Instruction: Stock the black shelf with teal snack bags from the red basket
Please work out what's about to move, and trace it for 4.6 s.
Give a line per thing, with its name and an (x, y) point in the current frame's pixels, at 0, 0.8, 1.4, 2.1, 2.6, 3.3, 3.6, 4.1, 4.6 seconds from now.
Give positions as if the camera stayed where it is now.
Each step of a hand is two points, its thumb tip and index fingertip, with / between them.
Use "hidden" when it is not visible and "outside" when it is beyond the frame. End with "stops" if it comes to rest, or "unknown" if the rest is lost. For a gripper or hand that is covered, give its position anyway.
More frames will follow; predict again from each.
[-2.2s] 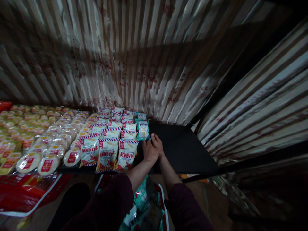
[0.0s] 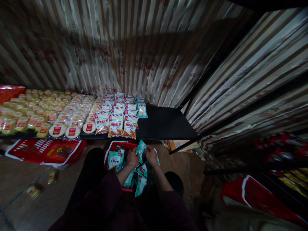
teal snack bag: (141, 150) (137, 154) (137, 152) (142, 151) (142, 151) (142, 149) (144, 147) (149, 144) (155, 142)
left hand: (137, 155)/(137, 148) (133, 149)/(134, 151) (135, 140)/(134, 148) (142, 142)/(140, 144) (143, 142)/(141, 142) (140, 137)/(138, 140) (140, 135)/(139, 139) (142, 135)/(139, 132) (151, 144)/(152, 139)
right hand: (147, 149)/(144, 146) (143, 148)/(141, 148) (141, 156)/(140, 146) (147, 149)/(143, 147) (147, 148)/(143, 148) (149, 148)/(144, 149) (149, 151)/(145, 146) (152, 150)/(152, 144) (155, 149)/(158, 143)

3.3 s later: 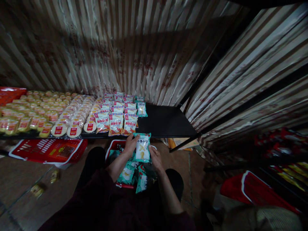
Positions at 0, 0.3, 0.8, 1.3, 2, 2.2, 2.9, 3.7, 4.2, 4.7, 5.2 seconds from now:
teal snack bag: (142, 147) (143, 145) (149, 142) (154, 139) (149, 137) (147, 137) (146, 140) (147, 140) (150, 139) (155, 134) (154, 129)
left hand: (140, 135)/(138, 138) (140, 133)/(139, 137) (142, 133)/(139, 131) (150, 141)/(152, 136) (152, 138)/(149, 134) (151, 138)/(148, 136) (147, 137)/(145, 136) (147, 136)/(146, 136) (149, 135)/(148, 134) (154, 140)/(152, 133) (151, 138)/(151, 129)
right hand: (149, 146)/(144, 146) (149, 148)/(145, 144) (152, 147)/(152, 142) (155, 146)/(158, 140) (149, 148)/(152, 138) (149, 148)/(150, 140) (156, 146)/(157, 141) (155, 147)/(153, 141) (147, 149)/(155, 139) (160, 143)/(161, 137) (159, 136)/(157, 132)

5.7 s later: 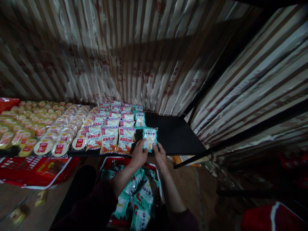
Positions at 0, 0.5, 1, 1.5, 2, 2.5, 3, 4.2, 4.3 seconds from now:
teal snack bag: (150, 139) (146, 133) (145, 129) (143, 129) stops
left hand: (147, 149)/(147, 139) (145, 143)/(142, 134) (146, 141)/(141, 131) (144, 139)/(140, 130) (145, 140)/(140, 130) (145, 140)/(140, 130) (145, 139)/(140, 130) (145, 154)/(146, 145) (145, 157)/(147, 149)
right hand: (154, 143)/(153, 141) (150, 137)/(150, 134) (149, 133)/(148, 130) (147, 132)/(147, 130) (147, 131)/(149, 128) (146, 127)/(148, 124) (145, 128)/(146, 125) (148, 143)/(147, 140) (148, 146)/(146, 144)

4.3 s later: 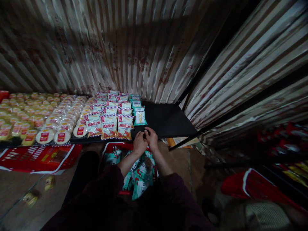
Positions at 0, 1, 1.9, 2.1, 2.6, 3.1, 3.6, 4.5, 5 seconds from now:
teal snack bag: hidden (140, 160) (140, 162) (140, 162) (141, 158) (143, 154) (144, 156) (146, 152) (151, 147)
left hand: (143, 140)/(145, 133) (145, 172)/(142, 164) (133, 159)/(130, 154) (136, 158)/(129, 152) (137, 156)/(134, 147) (142, 145)/(138, 137) (141, 142)/(139, 141) (147, 142)/(144, 143) (146, 150)/(145, 143)
right hand: (146, 131)/(144, 129) (148, 160)/(149, 156) (146, 161)/(148, 161) (147, 161)/(148, 158) (147, 158)/(148, 151) (148, 155)/(148, 148) (148, 158)/(145, 152) (151, 155)/(150, 148) (154, 152)/(155, 146)

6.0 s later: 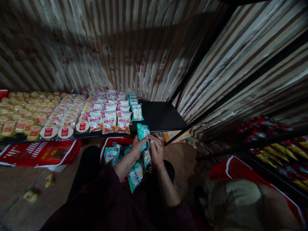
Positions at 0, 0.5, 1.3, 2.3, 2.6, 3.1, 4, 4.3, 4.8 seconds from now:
teal snack bag: (143, 136) (143, 137) (147, 134) (149, 128) (146, 123) (143, 118) (140, 117) stops
left hand: (149, 137)/(145, 136) (146, 138)/(144, 137) (145, 136)/(146, 135) (147, 137)/(147, 130) (145, 134)/(145, 126) (143, 128)/(141, 121) (140, 128)/(138, 120) stops
right hand: (152, 141)/(147, 137) (150, 142)/(148, 137) (146, 144)/(151, 135) (153, 132)/(153, 129) (150, 127)/(151, 124) (147, 122)/(147, 119) (144, 119)/(145, 117) (143, 113)/(145, 111) (141, 113)/(142, 111)

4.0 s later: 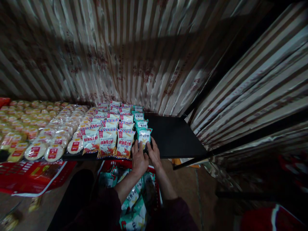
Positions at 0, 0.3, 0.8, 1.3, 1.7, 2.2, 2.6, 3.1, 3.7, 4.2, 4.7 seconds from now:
left hand: (144, 154)/(141, 142) (144, 156)/(142, 142) (144, 157)/(141, 142) (144, 156)/(142, 142) (144, 160)/(143, 146) (129, 181)/(134, 175) (121, 193)/(126, 186) (118, 187)/(123, 182) (125, 174)/(130, 170) stops
right hand: (149, 142)/(150, 137) (148, 134)/(151, 129) (146, 133)/(148, 129) (146, 136)/(146, 132) (148, 138)/(153, 133) (147, 172)/(147, 164) (141, 190)/(140, 182) (140, 184)/(138, 179) (148, 169)/(145, 167) (145, 166)/(142, 166) (142, 165)/(138, 166)

